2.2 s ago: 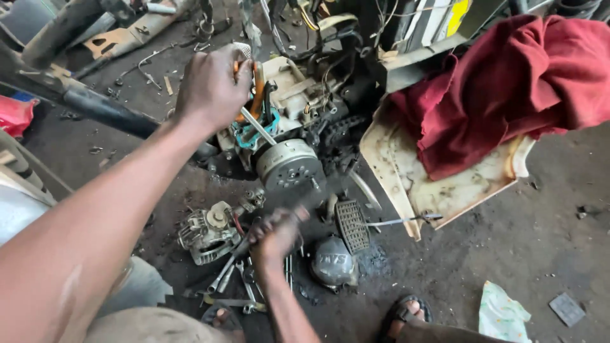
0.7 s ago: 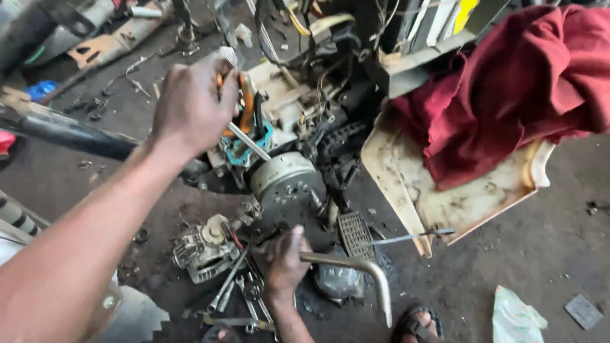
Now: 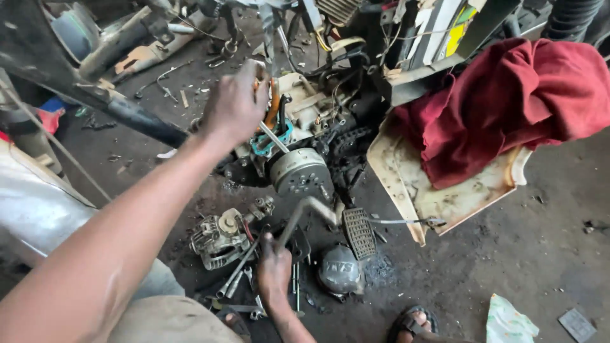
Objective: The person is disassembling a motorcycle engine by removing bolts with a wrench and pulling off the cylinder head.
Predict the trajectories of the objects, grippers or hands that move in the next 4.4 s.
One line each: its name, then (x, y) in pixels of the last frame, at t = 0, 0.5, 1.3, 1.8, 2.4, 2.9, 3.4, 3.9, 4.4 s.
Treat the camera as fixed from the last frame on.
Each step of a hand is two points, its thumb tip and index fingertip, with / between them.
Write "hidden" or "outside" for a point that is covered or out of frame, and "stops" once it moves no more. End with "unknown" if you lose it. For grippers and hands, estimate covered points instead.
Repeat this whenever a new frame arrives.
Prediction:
L-shaped socket wrench: (292, 225) (319, 236) (312, 262) (321, 310) stops
slim steel spanner: (270, 133) (262, 172) (280, 260) (289, 311) stops
round metal flywheel: (301, 177) (301, 177) (301, 177) (290, 178) (291, 175) (292, 173) (296, 177) (304, 185) (301, 229)
left hand: (261, 89)/(260, 85) (250, 176)/(254, 160) (235, 244)/(232, 252) (276, 169)/(281, 181) (281, 150)/(302, 170) (286, 150)/(302, 167) (280, 152)/(298, 170) (287, 157)/(300, 171) (290, 192)/(299, 205)
right hand: (269, 237)/(268, 262) (301, 233)/(299, 254) (306, 270)/(312, 279) (314, 161)/(326, 167) (274, 151)/(309, 157) (275, 149)/(307, 156) (290, 153)/(318, 158) (305, 161)/(323, 164) (296, 184)/(311, 192)

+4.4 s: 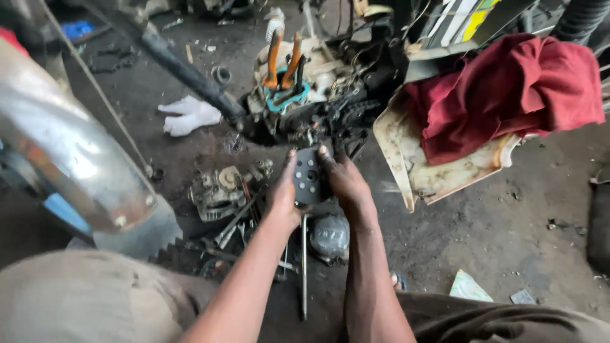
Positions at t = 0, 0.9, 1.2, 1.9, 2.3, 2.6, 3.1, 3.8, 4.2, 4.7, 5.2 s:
round metal flywheel: (310, 177) (298, 231) (303, 250) (289, 231) (288, 226) (290, 234) (275, 199) (273, 192) stops
orange-handled pliers: (283, 65) (283, 65) (283, 65) (283, 65) (283, 65) (283, 65) (283, 65) (283, 65) (263, 55) outside (241, 135)
left hand: (299, 147)/(302, 163) (309, 250)/(298, 239) (295, 259)/(300, 251) (289, 244)/(295, 236) (286, 244)/(288, 232) (288, 246)/(287, 234) (291, 231)/(278, 206) (262, 96)/(254, 90) (244, 33)/(250, 39) outside (256, 88)/(260, 99)
right hand: (309, 138)/(317, 151) (354, 267)/(352, 270) (333, 254)/(336, 258) (304, 218)/(299, 214) (304, 216)/(307, 211) (301, 229)/(304, 231) (290, 197)/(298, 191) (321, 138)/(319, 136) (324, 137)/(320, 138) (307, 127)/(304, 127) (268, 71)/(266, 56)

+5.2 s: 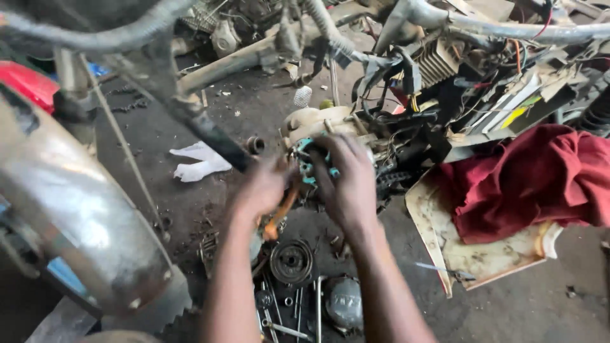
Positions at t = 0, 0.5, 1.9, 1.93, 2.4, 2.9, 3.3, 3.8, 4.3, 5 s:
orange-handled pliers: (278, 212) (312, 290) stops
left hand: (297, 165)/(297, 172) (316, 259)/(313, 264) (308, 141)/(309, 148) (307, 141)/(309, 149) (311, 140)/(308, 156) (307, 143)/(308, 158) (303, 147)/(306, 160) (295, 153)/(307, 156) (298, 151)/(295, 138) (316, 225)/(316, 213)
right hand: (316, 154)/(317, 141) (310, 138)/(315, 144) (263, 100)/(273, 97) (263, 106)/(274, 103) (271, 102)/(281, 94) (267, 109)/(279, 102) (269, 113)/(278, 99) (267, 123)/(275, 113) (331, 225)/(330, 217) (332, 217)/(338, 205)

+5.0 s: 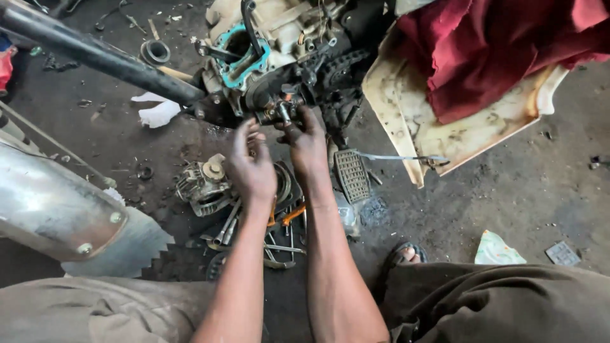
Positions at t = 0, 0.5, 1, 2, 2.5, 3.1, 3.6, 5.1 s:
left hand: (253, 133)/(249, 118) (264, 119)/(260, 108) (266, 119)/(259, 106) (271, 121)/(257, 111) (290, 123)/(278, 107) (307, 135)/(292, 128) (287, 133)/(276, 134) (275, 133)/(254, 126)
right hand: (286, 124)/(290, 109) (294, 115)/(293, 104) (288, 124)/(301, 105) (296, 115)/(300, 82) (294, 130)/(298, 97) (261, 162)/(252, 154) (270, 126)/(262, 121) (283, 145)/(280, 124)

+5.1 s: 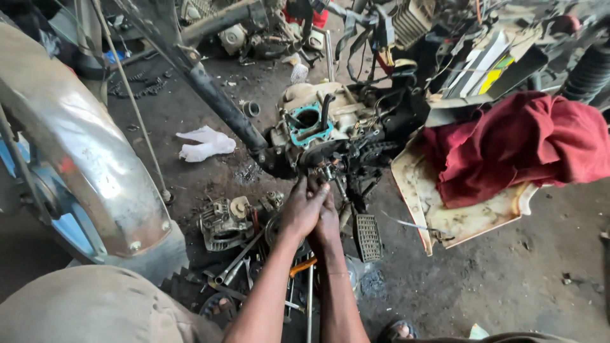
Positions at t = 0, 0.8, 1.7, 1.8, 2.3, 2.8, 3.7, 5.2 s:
cylinder head with carburetor: (229, 222) (229, 222) (229, 222) (229, 222) (227, 220) (226, 190) (229, 184) (231, 212)
left hand: (330, 184)/(304, 177) (330, 185)/(311, 178) (275, 213)/(280, 209) (249, 223)/(250, 222) (229, 221)/(231, 226) (249, 197)/(235, 185) (250, 204)/(239, 190) (238, 197)/(228, 199)
right hand: (315, 199)/(316, 182) (312, 200)/(313, 174) (323, 191)/(317, 182) (319, 191)/(313, 184) (306, 199)/(299, 195) (299, 201)/(293, 197) (251, 190)/(254, 186) (268, 200)/(264, 206)

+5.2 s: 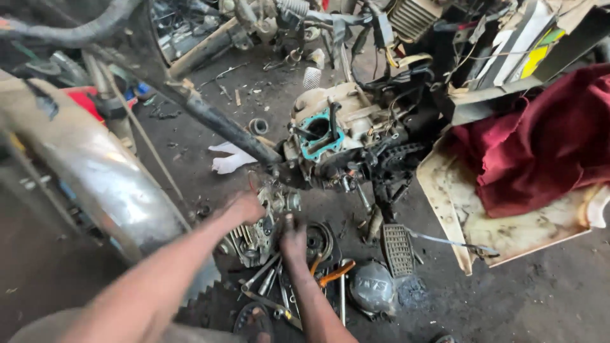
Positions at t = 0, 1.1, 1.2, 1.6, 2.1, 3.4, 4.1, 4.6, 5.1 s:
cylinder head with carburetor: (255, 227) (249, 243) (246, 238) (250, 240) (244, 261) (237, 245) (235, 246) (237, 256) (241, 240)
left hand: (261, 212)/(253, 214) (258, 219)/(225, 229) (251, 220)/(219, 227) (260, 217)/(230, 230) (257, 214)/(229, 234) (251, 208)/(229, 215) (252, 228)/(227, 236) (245, 241)/(227, 240) (259, 222)/(236, 221)
right hand: (290, 214)/(288, 218) (350, 203)/(329, 205) (350, 200)/(328, 198) (342, 203)/(327, 202) (317, 219)/(306, 219) (329, 220)/(311, 212) (327, 226)/(309, 211) (326, 225)/(312, 214) (319, 211)/(313, 212)

